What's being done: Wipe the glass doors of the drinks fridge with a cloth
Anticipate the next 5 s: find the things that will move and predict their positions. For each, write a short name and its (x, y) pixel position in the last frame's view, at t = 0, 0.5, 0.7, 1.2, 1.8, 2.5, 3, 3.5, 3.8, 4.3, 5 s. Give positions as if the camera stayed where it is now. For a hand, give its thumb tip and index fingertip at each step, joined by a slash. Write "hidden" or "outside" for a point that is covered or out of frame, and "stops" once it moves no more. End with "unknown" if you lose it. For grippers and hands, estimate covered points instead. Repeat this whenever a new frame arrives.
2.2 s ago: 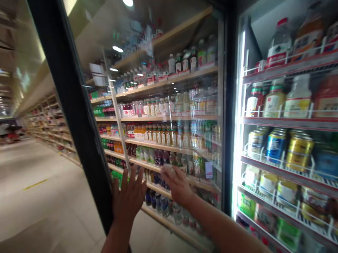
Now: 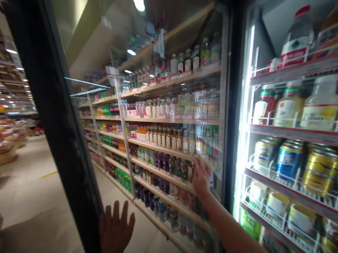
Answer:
small white cloth: (200, 162) (197, 166) (192, 181) (193, 187) (181, 178) (169, 193) (158, 201) (163, 213) (180, 174) (173, 175) (168, 211)
black-framed glass fridge door: (151, 125) (152, 126) (154, 126) (157, 126) (157, 127) (158, 127) (159, 127) (159, 126) (156, 125) (154, 126) (151, 126)
left hand: (131, 209)/(127, 202) (130, 209)/(127, 202) (130, 210)/(127, 203) (131, 210)/(127, 203) (130, 212)/(126, 206) (131, 214)/(127, 207) (131, 215)/(127, 208) (131, 215)/(128, 209) (131, 215)/(127, 209) (132, 216)/(128, 209) (133, 219)/(129, 212)
right hand: (194, 173)/(191, 161) (195, 179)/(190, 168) (192, 191)/(187, 180) (196, 192)/(188, 183) (184, 186)/(176, 178) (172, 203)/(163, 196) (164, 210)/(154, 202) (169, 219)/(159, 213) (181, 191)/(173, 180) (173, 191)/(165, 181) (172, 215)/(163, 210)

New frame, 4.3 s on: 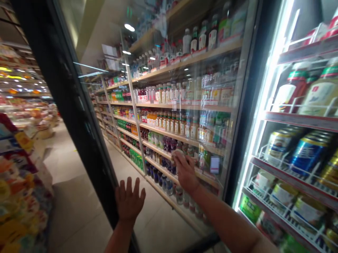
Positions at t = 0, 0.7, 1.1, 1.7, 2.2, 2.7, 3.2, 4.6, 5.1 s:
small white cloth: (178, 156) (173, 185) (172, 187) (178, 176) (182, 175) (231, 164) (195, 152) (166, 146) (221, 136)
black-framed glass fridge door: (162, 109) (159, 109) (158, 109) (162, 109) (160, 105) (158, 105) (158, 104) (150, 102) (151, 104)
left hand: (142, 185)/(138, 179) (143, 188)/(139, 181) (143, 188)/(139, 181) (142, 188)/(138, 182) (156, 168)/(155, 159) (158, 163)/(157, 152) (158, 164)/(157, 154) (158, 167)/(157, 157) (158, 167)/(157, 156)
right hand: (178, 170)/(171, 160) (176, 189)/(168, 184) (173, 192)/(166, 187) (181, 182)/(174, 177) (182, 184)/(176, 180) (228, 161)/(230, 153) (197, 158)/(192, 148) (170, 154)/(163, 143) (215, 135)/(219, 127)

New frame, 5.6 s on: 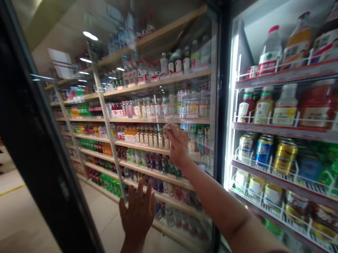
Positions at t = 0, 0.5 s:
small white cloth: (171, 130) (188, 134)
left hand: (152, 193)/(151, 182) (140, 164)/(129, 150)
right hand: (173, 143)/(164, 132) (187, 143)/(184, 132)

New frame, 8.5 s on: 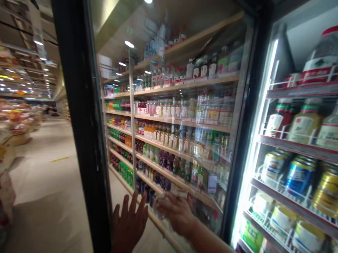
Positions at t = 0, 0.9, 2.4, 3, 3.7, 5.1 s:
small white cloth: (163, 203) (191, 165) (185, 170) (173, 204) (179, 167) (184, 164)
black-framed glass fridge door: (169, 130) (166, 134) (173, 132) (174, 132) (174, 134) (176, 130)
left hand: (145, 203)/(146, 193) (156, 200)/(153, 188) (154, 199)/(152, 187) (153, 197)/(153, 189) (153, 197)/(153, 189) (154, 200)/(154, 191)
right hand: (167, 208)/(155, 203) (186, 180)/(180, 167) (183, 185)/(177, 174) (179, 207)/(168, 202) (178, 182)/(170, 173) (185, 178)/(177, 169)

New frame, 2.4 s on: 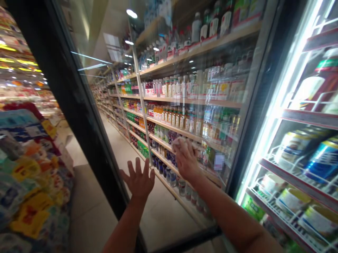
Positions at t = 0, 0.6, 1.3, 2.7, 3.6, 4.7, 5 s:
small white cloth: (180, 145) (169, 173) (173, 141) (178, 139) (165, 119) (218, 141) (229, 144)
right hand: (178, 158)/(171, 148) (174, 176)/(164, 171) (172, 155)/(163, 146) (179, 152)/(170, 143) (170, 131)/(158, 122) (213, 148)/(210, 138) (222, 151)/(223, 141)

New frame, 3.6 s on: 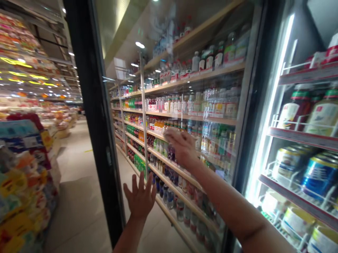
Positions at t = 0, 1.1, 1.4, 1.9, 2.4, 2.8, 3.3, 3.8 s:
small white cloth: (172, 134) (218, 156) (229, 159) (222, 161) (227, 101) (173, 168) (184, 153) (174, 164)
right hand: (176, 145)/(166, 137) (214, 163)/(211, 153) (222, 166)/(223, 156) (216, 169)/(215, 158) (225, 107)/(227, 97) (181, 176)/(172, 172) (187, 164)/(180, 157) (178, 177)/(170, 169)

